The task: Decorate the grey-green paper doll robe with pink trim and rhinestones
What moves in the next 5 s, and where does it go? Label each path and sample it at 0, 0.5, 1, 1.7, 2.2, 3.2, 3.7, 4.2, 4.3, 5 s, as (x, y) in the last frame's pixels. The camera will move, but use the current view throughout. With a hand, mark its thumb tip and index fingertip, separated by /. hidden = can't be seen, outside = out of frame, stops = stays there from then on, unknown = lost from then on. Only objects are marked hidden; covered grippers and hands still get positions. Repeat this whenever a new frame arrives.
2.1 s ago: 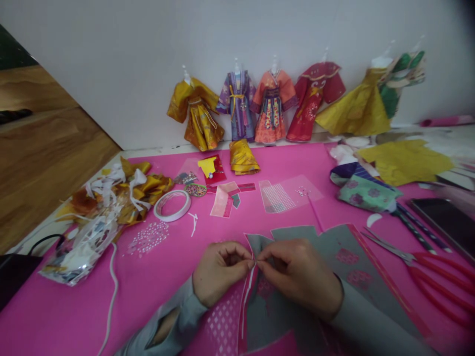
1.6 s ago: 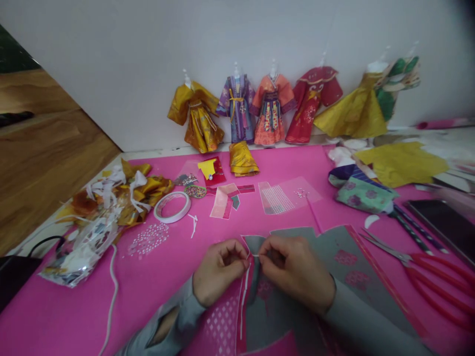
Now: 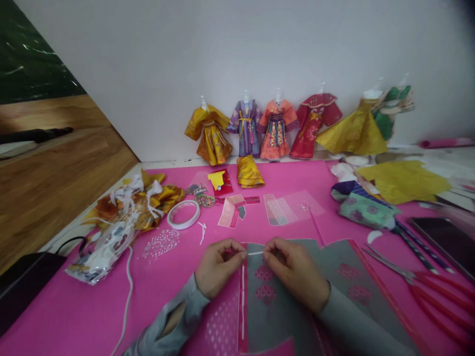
grey-green paper doll robe with pink trim: (310, 314) (310, 314) (310, 314) (305, 309) (304, 306) (307, 302) (301, 306) (323, 291) (316, 286) (314, 303)
thin white tape backing strip: (255, 254) (200, 229) (202, 227) hidden hidden hidden hidden hidden hidden hidden
left hand: (248, 252)/(244, 260) (196, 231)/(199, 236) (225, 241)/(227, 246) (243, 263)/(246, 268) (249, 266)/(245, 269) (257, 274)/(251, 272) (259, 266)/(251, 280) (259, 271)/(247, 272) (257, 268)/(246, 270) (267, 276)/(257, 276)
right hand: (266, 253)/(265, 260) (268, 251)/(263, 250) (263, 263)/(262, 253) (269, 250)/(269, 254) (273, 246)/(272, 246) unknown

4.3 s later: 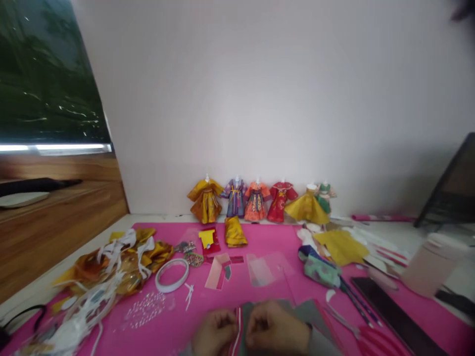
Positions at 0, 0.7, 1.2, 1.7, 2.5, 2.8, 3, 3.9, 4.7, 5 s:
grey-green paper doll robe with pink trim: (289, 331) (291, 354) (287, 353) outside outside outside outside outside outside outside
left hand: (247, 326)/(237, 333) (255, 333)/(246, 340) (256, 335)/(246, 341) (256, 339)/(245, 344) (257, 340)/(245, 346) (256, 339)/(244, 346) (258, 340)/(246, 346) (253, 324)/(243, 349) (252, 325)/(241, 337) (250, 326)/(241, 335)
right hand: (250, 345)/(249, 345) (253, 339)/(256, 345) (251, 337)/(255, 340) (250, 340)/(255, 343) (251, 341)/(254, 342) (250, 339)/(254, 342) (251, 341)/(255, 342) (248, 353)/(252, 351) outside outside

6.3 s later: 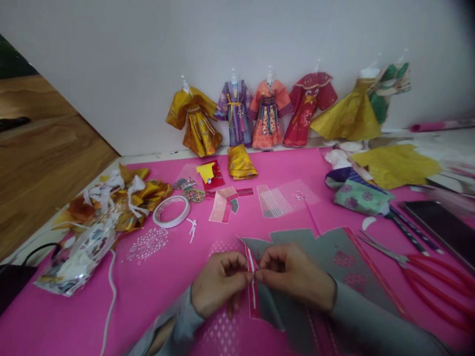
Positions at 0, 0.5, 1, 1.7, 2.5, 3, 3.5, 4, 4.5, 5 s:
left hand: (261, 278)/(248, 277) (262, 277)/(251, 279) (264, 278)/(253, 282) (265, 278)/(250, 281) (265, 275)/(254, 283) (264, 274)/(255, 281) (265, 275)/(255, 284) (264, 276)/(256, 286) (264, 277)/(255, 287) (265, 272)/(253, 276)

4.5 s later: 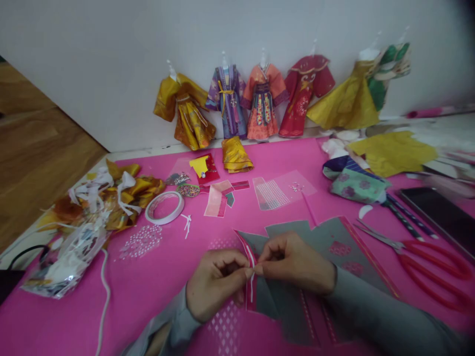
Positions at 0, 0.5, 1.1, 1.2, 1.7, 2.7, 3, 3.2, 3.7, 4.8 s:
thin white tape backing strip: hidden hidden hidden hidden (244, 249) (248, 255) (249, 255) (249, 256) (252, 258) (255, 241)
left hand: (260, 270)/(251, 281) (260, 265)/(249, 270) (260, 267)/(250, 274) (260, 267)/(250, 275) (255, 261)/(246, 265) (256, 266)/(249, 270) (256, 268)/(250, 271) (256, 268)/(249, 272) (245, 269)/(241, 272) (223, 257)/(228, 254)
right hand: (249, 274)/(261, 276) (248, 269)/(261, 271) (247, 270)/(261, 273) (247, 271)/(260, 273) (259, 259)/(259, 255) (257, 267)/(254, 275) (258, 267)/(257, 276) (260, 266)/(258, 274) (263, 260)/(261, 267) (266, 239)/(264, 243)

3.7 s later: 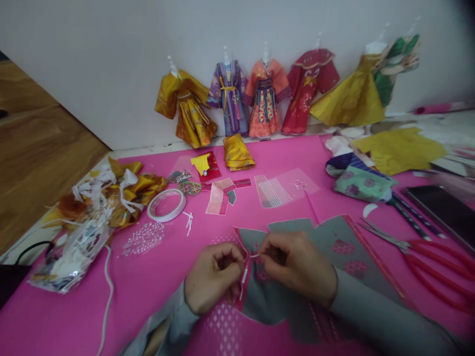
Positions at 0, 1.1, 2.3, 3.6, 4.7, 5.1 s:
grey-green paper doll robe with pink trim: (309, 295) (305, 290) (308, 293) (308, 293) (313, 281) (315, 279)
thin white tape backing strip: (254, 256) (256, 239) (184, 217) (187, 218) hidden hidden
left hand: (246, 267)/(242, 270) (224, 255)/(230, 251) (185, 223)/(187, 228) (223, 243)/(225, 251) (222, 253)/(224, 259) (235, 250)/(234, 288)
right hand: (264, 258)/(262, 265) (267, 237)/(266, 241) (263, 246)/(255, 241) (262, 243)/(262, 243) (246, 306)/(249, 302) (252, 279)/(250, 287)

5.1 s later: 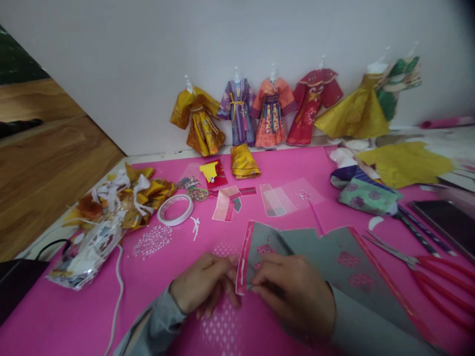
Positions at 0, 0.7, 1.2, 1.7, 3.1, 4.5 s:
left hand: (241, 256)/(239, 294) (249, 277)/(242, 274) (250, 273)/(241, 272) (253, 272)/(245, 272) (252, 263)/(242, 269) (257, 274)/(251, 279)
right hand: (256, 285)/(254, 293) (253, 299)/(254, 296) (255, 291)/(255, 289) (258, 273)/(255, 279) (258, 272)/(257, 278) (254, 272)/(254, 278)

